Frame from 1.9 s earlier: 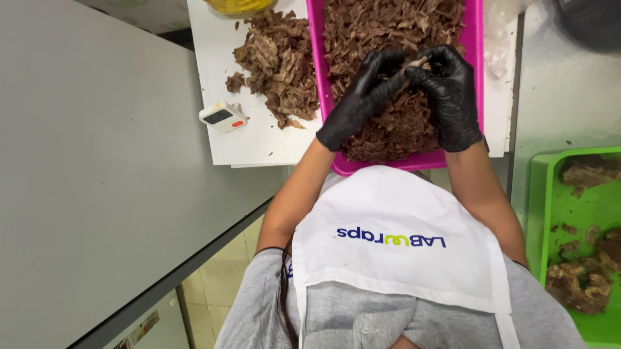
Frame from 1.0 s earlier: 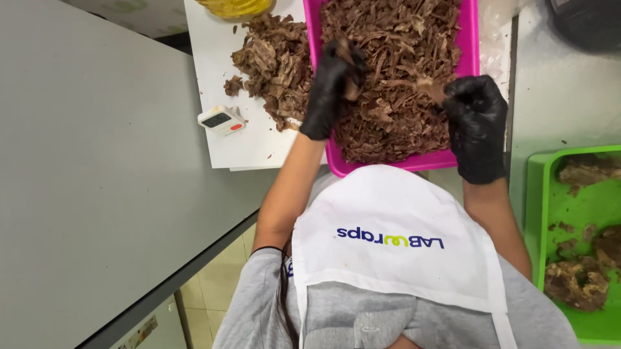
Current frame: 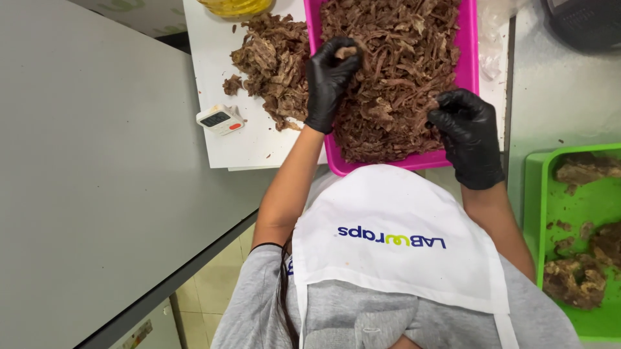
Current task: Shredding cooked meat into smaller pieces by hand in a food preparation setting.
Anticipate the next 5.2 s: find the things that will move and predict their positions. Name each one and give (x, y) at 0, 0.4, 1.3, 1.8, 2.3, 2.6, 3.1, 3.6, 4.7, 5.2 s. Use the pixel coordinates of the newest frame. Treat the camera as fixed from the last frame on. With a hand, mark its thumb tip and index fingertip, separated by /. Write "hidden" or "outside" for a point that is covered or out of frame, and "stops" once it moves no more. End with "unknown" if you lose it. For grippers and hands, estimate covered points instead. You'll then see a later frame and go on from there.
small strip of cooked meat: (346, 52) (369, 63) (363, 64) (378, 85) (360, 96) (362, 90) (365, 79) (368, 68) (419, 61) (326, 32)
left hand: (355, 54)/(354, 42) (379, 67)/(383, 56) (369, 71)/(369, 53) (385, 92)/(390, 79) (375, 102)/(375, 90) (355, 96)/(351, 75) (340, 90)/(339, 78) (361, 79)/(360, 66) (381, 70)/(403, 54) (325, 35)/(325, 23)
right hand: (433, 115)/(438, 102) (427, 88)/(428, 80) (417, 104)/(417, 79) (403, 81)/(404, 78) (397, 45)/(399, 42) (294, 41)/(294, 33) (293, 36)/(287, 30) (365, 76)/(363, 63) (423, 65)/(430, 61) (457, 87)/(463, 81)

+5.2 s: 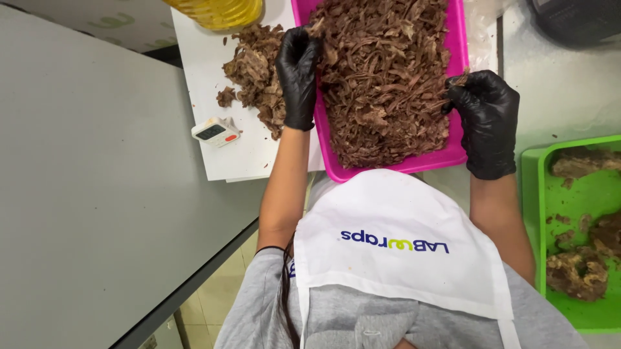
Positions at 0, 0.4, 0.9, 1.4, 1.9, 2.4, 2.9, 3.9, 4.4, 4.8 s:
small strip of cooked meat: (319, 37) (381, 81) (396, 76) (371, 72) (348, 61) (332, 51) hidden hidden hidden hidden
fatty chunk of cooked meat: hidden hidden hidden hidden hidden (367, 114) (372, 120) (380, 90) (390, 89) (387, 79)
left hand: (318, 40)/(318, 29) (374, 73)/(385, 62) (379, 85)/(385, 70) (359, 60)/(358, 46) (335, 50)/(335, 38) (328, 61)/(325, 48) (352, 117)/(360, 94) (361, 100)/(359, 75) (372, 104)/(379, 81) (386, 86)/(382, 61)
right hand: (451, 87)/(457, 81) (416, 82)/(422, 70) (394, 80)/(401, 67) (389, 96)/(401, 82) (450, 91)/(467, 82) (387, 88)/(384, 84) (413, 108)/(416, 87) (392, 109)/(391, 94) (408, 84)/(409, 78) (408, 60)/(401, 67)

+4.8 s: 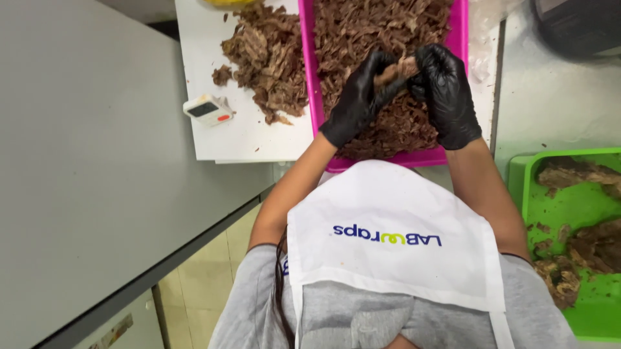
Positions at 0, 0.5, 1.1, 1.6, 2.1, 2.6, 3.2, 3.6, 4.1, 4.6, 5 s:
fatty chunk of cooked meat: (398, 71) (392, 69) (373, 59) (382, 90) (387, 89) (387, 90) (428, 124) (422, 87) (404, 84) (411, 99) (401, 95)
left hand: (396, 79)/(394, 53) (386, 53)/(394, 57) (353, 53)/(367, 51) (377, 65)/(375, 65) (377, 63)/(384, 57) (362, 56)/(374, 52) (341, 26)/(344, 24) (385, 90)/(393, 73) (399, 98)/(400, 72) (405, 109)/(408, 82) (395, 86)/(395, 80)
right hand: (422, 52)/(414, 60) (411, 66)/(414, 84) (405, 103)/(404, 110) (384, 99)/(386, 75) (390, 87)/(395, 71) (399, 100)/(403, 87) (435, 122)/(443, 115) (424, 100)/(433, 92) (408, 110)/(412, 93) (421, 106)/(422, 90) (400, 117)/(404, 101)

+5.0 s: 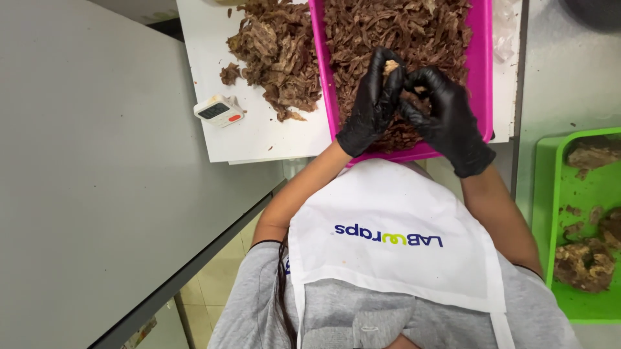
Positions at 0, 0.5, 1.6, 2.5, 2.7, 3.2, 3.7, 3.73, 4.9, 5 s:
fatty chunk of cooked meat: (406, 81) (414, 102) (420, 92) (441, 79) (438, 81) (430, 81) (418, 75) (417, 75) (418, 59) (415, 60)
left hand: (399, 72)/(399, 65) (331, 39)/(331, 22) (412, 92)/(415, 82) (399, 115)/(396, 92) (401, 98)/(401, 73) (403, 87)/(423, 63) (415, 78)/(422, 73) (415, 79)/(423, 73) (284, 50)/(278, 32) (311, 46)/(304, 27)
right hand: (405, 106)/(409, 88) (418, 112)/(422, 102) (425, 98)/(430, 82) (449, 88)/(445, 66) (426, 100)/(435, 69) (426, 84)/(417, 77) (425, 80)/(423, 66) (426, 81)/(425, 65) (433, 65)/(437, 49) (427, 65)/(431, 51)

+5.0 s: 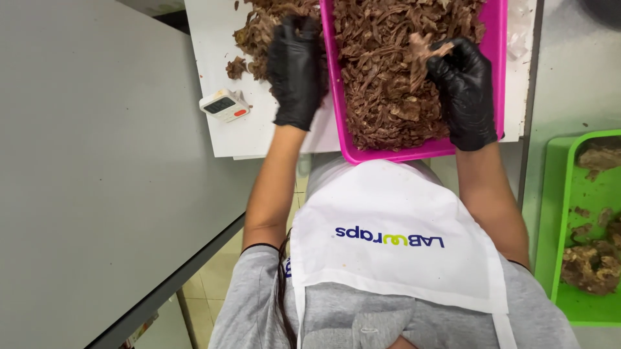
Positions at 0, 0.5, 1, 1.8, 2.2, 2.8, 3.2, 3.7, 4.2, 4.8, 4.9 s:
fatty chunk of cooked meat: (425, 55) (417, 66) (445, 55) (374, 45) (379, 58) (350, 43) (384, 57) (369, 53) (371, 82) (388, 59) (383, 59)
left hand: (318, 38)/(311, 18) (399, 47)/(406, 25) (404, 50)/(426, 51) (385, 44)/(388, 29) (398, 57)/(397, 44) (365, 38)/(369, 30) (398, 60)/(397, 52) (387, 53)/(388, 44) (391, 81)/(396, 80) (404, 65)/(402, 47) (400, 65)/(399, 50)
right hand: (437, 61)/(442, 47) (426, 73)/(426, 66) (459, 73)/(458, 61) (411, 107)/(414, 94) (408, 74)/(411, 62) (411, 81)/(405, 67) (411, 60)/(413, 48) (402, 57)/(406, 46) (439, 25)/(439, 20) (406, 63)/(411, 54) (405, 63)/(410, 52)

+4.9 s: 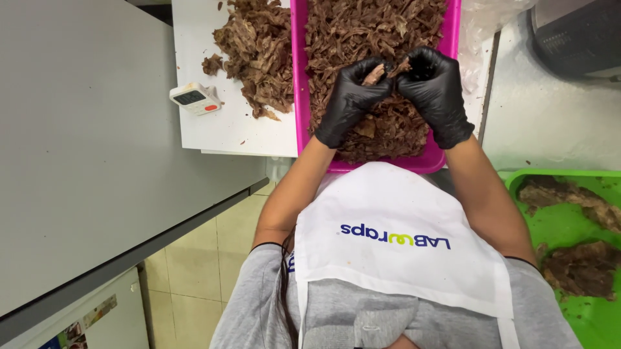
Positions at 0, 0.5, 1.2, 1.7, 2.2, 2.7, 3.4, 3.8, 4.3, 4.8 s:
fatty chunk of cooked meat: (376, 74) (353, 78) (386, 73) (399, 69) (387, 97) (396, 78) (416, 91) (406, 86) (418, 107) (446, 81)
left hand: (390, 81)/(390, 68) (347, 76)/(363, 69) (383, 79)/(386, 55) (390, 78)/(392, 69) (357, 44)/(354, 30) (375, 76)/(386, 57) (365, 50)/(371, 34) (398, 84)/(409, 68) (371, 35)/(378, 49) (360, 53)/(369, 28)
right hand: (397, 78)/(402, 69) (423, 66)/(414, 58) (388, 78)/(390, 66) (400, 73)/(403, 67) (404, 96)/(403, 92) (405, 78)/(410, 69) (432, 95)/(436, 86) (419, 95)/(424, 85) (434, 118)/(435, 110) (446, 93)/(448, 86)

